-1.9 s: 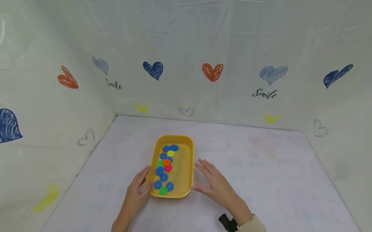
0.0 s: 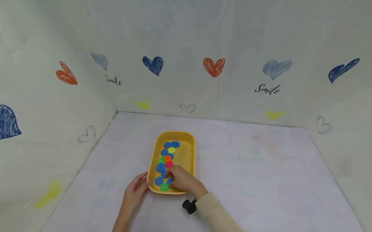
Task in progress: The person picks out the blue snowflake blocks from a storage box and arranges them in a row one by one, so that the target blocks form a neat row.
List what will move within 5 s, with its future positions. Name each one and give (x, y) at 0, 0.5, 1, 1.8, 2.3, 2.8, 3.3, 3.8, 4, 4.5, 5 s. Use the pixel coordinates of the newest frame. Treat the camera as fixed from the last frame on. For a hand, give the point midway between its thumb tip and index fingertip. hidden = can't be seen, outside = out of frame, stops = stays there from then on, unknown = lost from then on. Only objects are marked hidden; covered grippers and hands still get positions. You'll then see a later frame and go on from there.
blue snowflake block: (170, 182) (170, 182) (170, 182) (172, 185) (175, 178) (193, 165) (208, 159) stops
right hand: (165, 184) (167, 185) (169, 184) (168, 185) (173, 178) (194, 166) (209, 160) stops

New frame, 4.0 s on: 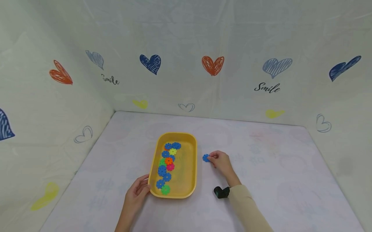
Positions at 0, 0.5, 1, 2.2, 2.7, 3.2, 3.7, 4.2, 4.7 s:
right hand: (208, 158) (207, 159) (207, 159) (199, 153) (181, 167) (166, 177) (157, 183) (156, 184) (157, 187)

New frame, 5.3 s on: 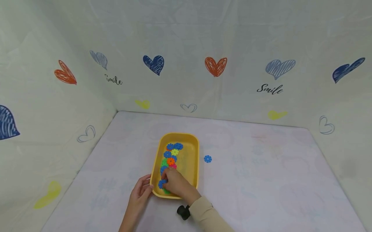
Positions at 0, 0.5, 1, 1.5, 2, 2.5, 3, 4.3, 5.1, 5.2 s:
blue snowflake block: (162, 184) (162, 183) (164, 179) (168, 174) (181, 167) (198, 163) (212, 160) (217, 159) stops
right hand: (160, 185) (160, 184) (161, 180) (169, 173) (181, 168) (199, 163) (213, 160) (219, 159) stops

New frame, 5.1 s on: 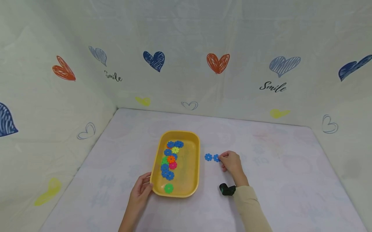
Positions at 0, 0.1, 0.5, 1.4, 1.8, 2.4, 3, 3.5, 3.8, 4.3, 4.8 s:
right hand: (219, 159) (219, 158) (221, 157) (202, 163) (180, 174) (168, 178) stops

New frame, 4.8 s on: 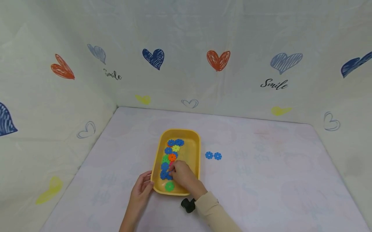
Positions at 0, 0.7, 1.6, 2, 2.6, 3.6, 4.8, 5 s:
blue snowflake block: (170, 176) (175, 167) (217, 158) (225, 157) stops
right hand: (167, 176) (175, 167) (220, 158) (227, 157) stops

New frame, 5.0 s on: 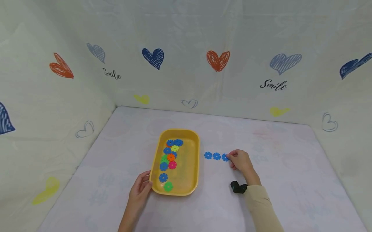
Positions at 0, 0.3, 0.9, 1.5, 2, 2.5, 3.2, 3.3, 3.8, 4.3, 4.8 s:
right hand: (228, 157) (228, 157) (226, 157) (209, 162) (192, 167) (175, 173) (161, 179) stops

